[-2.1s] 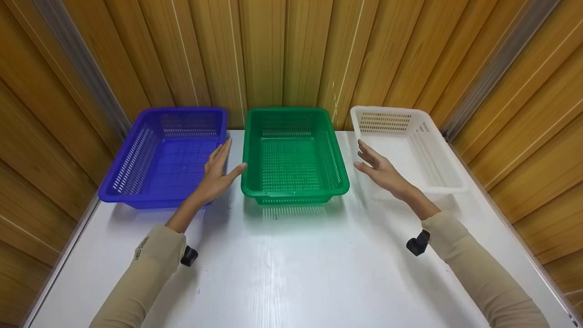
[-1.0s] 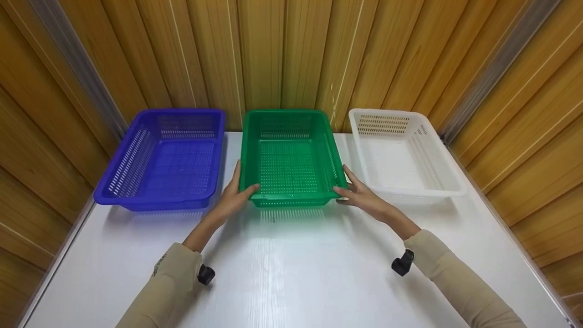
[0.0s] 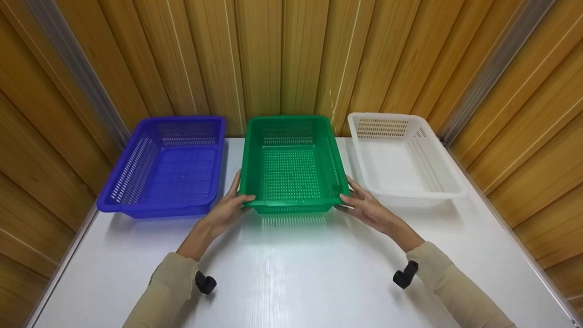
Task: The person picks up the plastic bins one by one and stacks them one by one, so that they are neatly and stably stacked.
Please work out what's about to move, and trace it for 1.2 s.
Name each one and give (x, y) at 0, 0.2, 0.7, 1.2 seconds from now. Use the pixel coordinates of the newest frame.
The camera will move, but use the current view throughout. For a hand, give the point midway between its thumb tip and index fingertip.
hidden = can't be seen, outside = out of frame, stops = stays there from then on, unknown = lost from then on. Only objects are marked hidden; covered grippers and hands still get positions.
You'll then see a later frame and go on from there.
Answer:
green plastic bin: (292, 165) (295, 159) (294, 151) (288, 145)
left hand: (251, 184) (252, 181) (250, 174) (240, 167)

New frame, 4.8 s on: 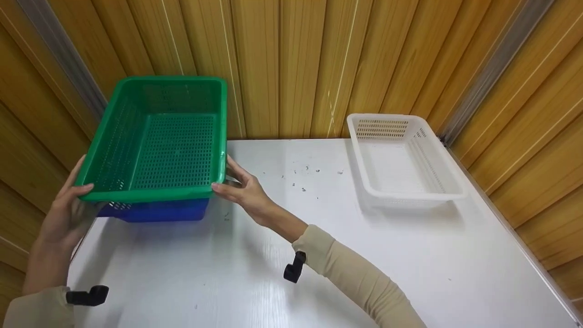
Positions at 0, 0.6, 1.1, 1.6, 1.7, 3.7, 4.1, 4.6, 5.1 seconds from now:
green plastic bin: (159, 142) (153, 148) (159, 155) (161, 161) (164, 165) (172, 171) (185, 166) (207, 163) (233, 160)
blue plastic bin: (157, 211) (157, 211) (157, 211) (157, 211) (157, 211) (174, 222) (189, 218) (211, 216) (235, 212)
left hand: (91, 172) (87, 171) (92, 178) (100, 188) (104, 190) (122, 210) (133, 200) (155, 195) (185, 190)
right hand: (224, 172) (212, 177) (214, 184) (214, 188) (216, 189) (229, 196) (246, 190) (270, 185) (295, 186)

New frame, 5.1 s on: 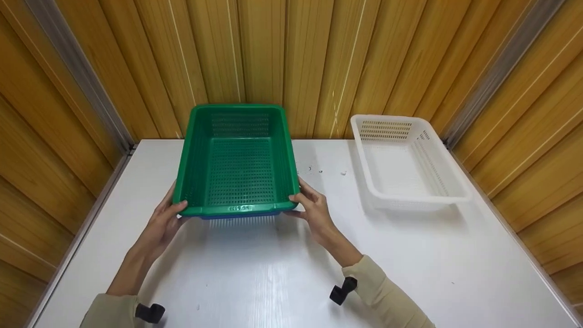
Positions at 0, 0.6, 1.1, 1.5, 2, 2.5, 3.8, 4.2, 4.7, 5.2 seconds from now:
green plastic bin: (237, 162) (262, 165) (278, 168) (286, 170) (289, 160) stops
blue plastic bin: (240, 216) (263, 217) (278, 218) (286, 218) (289, 206) stops
left hand: (189, 191) (216, 193) (234, 195) (243, 196) (249, 185) (246, 182) (353, 210) (368, 203) (378, 193) (378, 188)
right hand: (298, 188) (322, 191) (336, 194) (343, 195) (346, 186) (346, 187) (462, 192) (474, 197) (471, 192) (463, 195)

